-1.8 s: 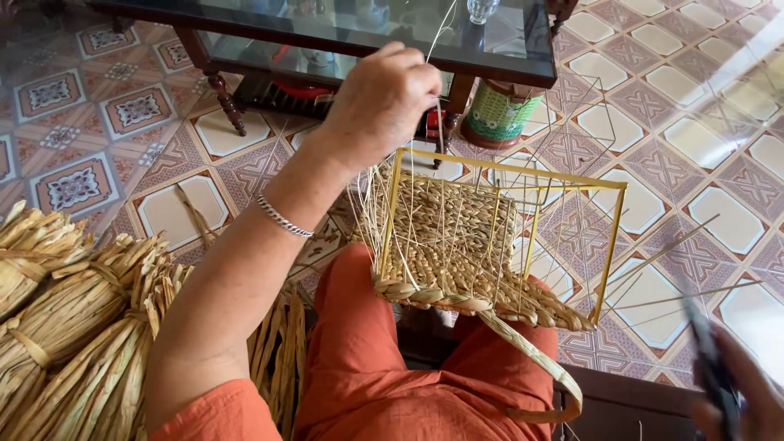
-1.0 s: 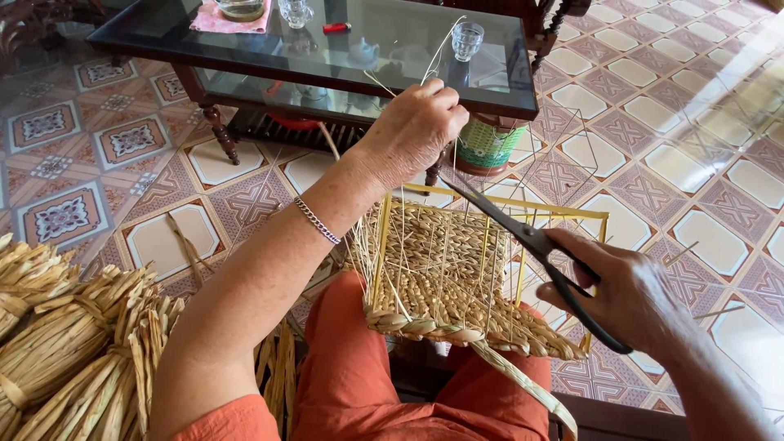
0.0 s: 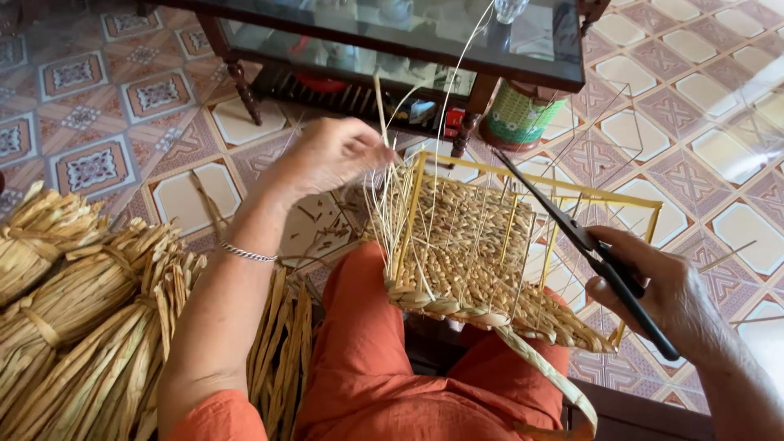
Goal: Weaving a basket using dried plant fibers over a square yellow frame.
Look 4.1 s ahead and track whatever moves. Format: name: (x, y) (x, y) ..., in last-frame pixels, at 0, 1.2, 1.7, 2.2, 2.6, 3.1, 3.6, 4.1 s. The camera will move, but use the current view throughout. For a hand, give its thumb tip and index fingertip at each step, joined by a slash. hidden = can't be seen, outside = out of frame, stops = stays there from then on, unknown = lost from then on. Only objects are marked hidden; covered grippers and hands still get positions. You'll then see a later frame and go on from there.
black scissors: (588, 245) (543, 226) (540, 218) (636, 219) (643, 268) (732, 414) outside outside
left hand: (388, 148)/(377, 149) (482, 120)/(479, 112) (494, 118)/(489, 110) (496, 155)/(461, 62) (558, 325)/(563, 233) (531, 381)/(528, 377) (427, 299)/(437, 292) (455, 321)/(461, 319)
right hand: (587, 286)/(595, 236) (532, 251)/(549, 221) (521, 233)/(534, 222) (580, 258)/(600, 216) (575, 298)/(604, 257) (671, 418)/(705, 407) outside outside

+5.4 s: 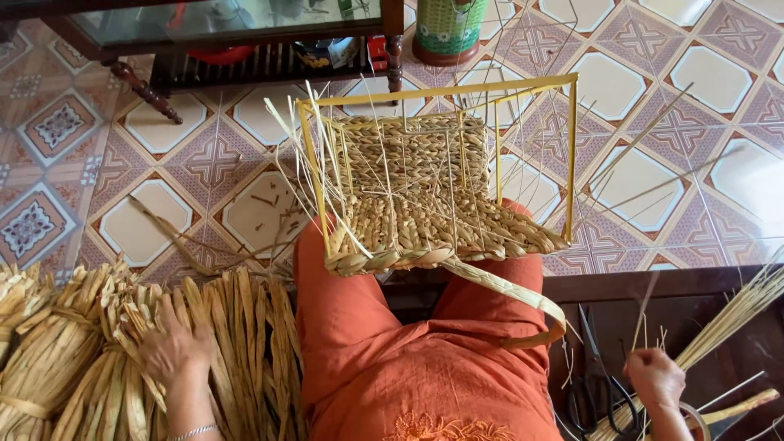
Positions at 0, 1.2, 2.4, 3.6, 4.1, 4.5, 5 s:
thick dried fiber strand: (149, 337) (405, 278) (468, 242) (465, 252) (467, 249) (468, 259) (474, 246)
left hand: (202, 327)/(165, 307) (375, 304)/(378, 290) (436, 241)/(440, 214) (441, 254)/(450, 239) (434, 250)/(443, 230) (436, 250)/(447, 228) (439, 245)/(449, 221)
right hand: (630, 351)/(631, 355) (486, 266)/(488, 256) (474, 243)/(480, 239) (473, 256)/(481, 244) (476, 258)/(480, 241) (467, 269)/(479, 258) (467, 256)/(465, 238)

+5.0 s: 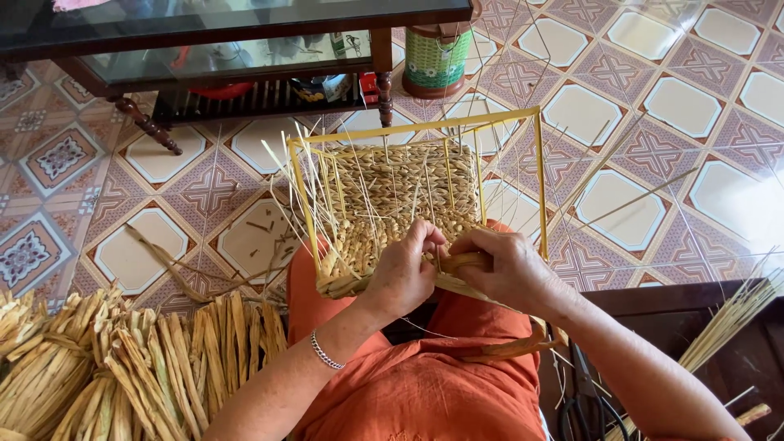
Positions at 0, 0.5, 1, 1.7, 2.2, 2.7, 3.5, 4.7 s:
thick dried fiber strand: (463, 261) (458, 279) (493, 274) (492, 287) (516, 305) (496, 338) (512, 337) (615, 273)
left hand: (431, 261)/(439, 239) (430, 282)/(444, 263) (458, 278)/(444, 267) (463, 297)/(470, 275) (472, 287)/(469, 261) (473, 257)/(467, 241) (473, 265)/(464, 254) (477, 296)/(490, 269)
right hand: (457, 271)/(454, 253) (468, 286)/(471, 277) (507, 306)/(521, 291) (501, 262)/(495, 249) (500, 262)/(509, 251) (487, 297)/(486, 299) (497, 253)/(497, 253) (519, 281)/(517, 263)

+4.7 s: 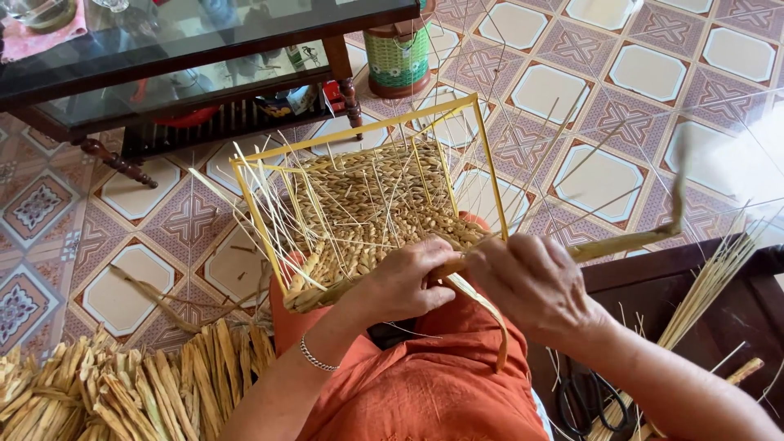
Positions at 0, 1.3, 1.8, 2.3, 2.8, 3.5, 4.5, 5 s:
woven basket on yellow frame: (370, 202) (366, 201) (373, 224) (369, 223) (370, 228) (373, 224) (368, 219) (362, 228)
thick dried fiber strand: (576, 252) (493, 255) (450, 307) (485, 322) (471, 292) (477, 293) (483, 292) (473, 351)
left hand: (448, 290)/(459, 262) (443, 268)/(434, 258) (439, 281)/(428, 280) (439, 295)/(437, 285) (444, 277)/(443, 268) (449, 296)/(464, 258) (452, 281)/(452, 277) (460, 271)/(453, 259)
right hand: (484, 271)/(479, 254) (470, 263)/(492, 255) (447, 319)/(466, 316) (433, 267)/(419, 260) (477, 272)/(476, 263) (498, 305)/(497, 295) (471, 275)/(501, 271) (463, 303)/(453, 314)

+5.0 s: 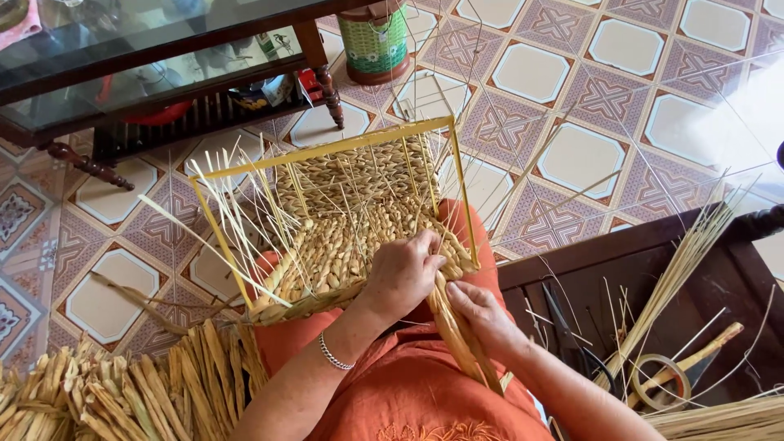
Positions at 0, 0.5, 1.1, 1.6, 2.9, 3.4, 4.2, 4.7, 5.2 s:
woven basket on yellow frame: (343, 220) (346, 218) (334, 216) (340, 219) (333, 223) (334, 220) (333, 223) (323, 219) (325, 210)
thick dried fiber strand: (463, 337) (491, 318) (469, 309) (495, 322) (483, 326) (513, 276) (474, 282) (497, 249) (504, 252)
left hand: (446, 258)/(437, 246) (444, 263)/(449, 253) (460, 259)/(451, 256) (454, 272)/(460, 266) (445, 253)/(429, 251) (444, 249)/(451, 239) (448, 253)/(442, 259) (463, 235)/(443, 230) (452, 229)/(439, 234)
right hand: (451, 289)/(442, 301) (476, 256)/(482, 262) (462, 305)/(485, 304) (505, 280)/(501, 263) (463, 289)/(472, 284) (491, 281)/(479, 269) (471, 233)/(455, 213) (504, 233)/(489, 241) (512, 260)/(501, 256)

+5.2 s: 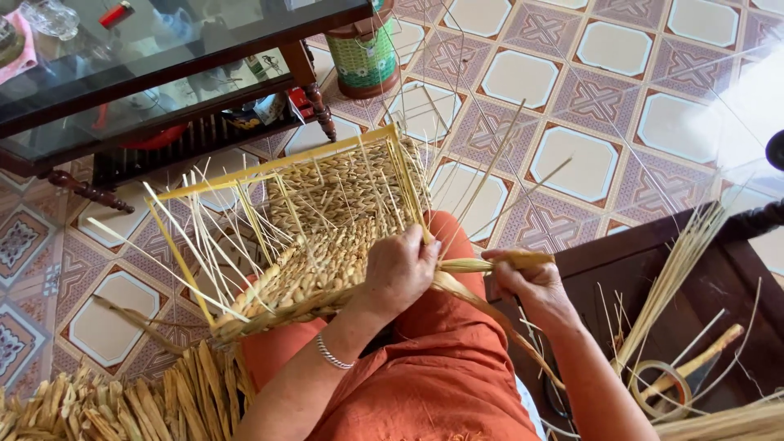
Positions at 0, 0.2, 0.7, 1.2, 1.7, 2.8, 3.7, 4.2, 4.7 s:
woven basket on yellow frame: (309, 230) (294, 196) (274, 192) (317, 184) (338, 203) (309, 216) (303, 213) (323, 209) (320, 207)
thick dried fiber strand: (490, 262) (419, 229) (181, 221) (221, 312) (270, 315) (242, 296) (285, 324) (303, 314) (306, 314)
left hand: (436, 242)/(424, 248) (359, 207)/(356, 214) (120, 193)/(131, 195) (189, 261)/(201, 262) (247, 271)/(252, 267) (251, 300)/(263, 303) (267, 297)/(255, 294) (270, 279)/(260, 282) (271, 275)/(270, 265)
right hand: (500, 269)/(489, 266) (473, 259)/(467, 254) (386, 201)/(389, 207) (459, 153)/(461, 137) (477, 176)/(480, 167) (276, 297)/(268, 285) (270, 281)/(260, 274) (274, 293)/(273, 293) (313, 305)/(311, 290)

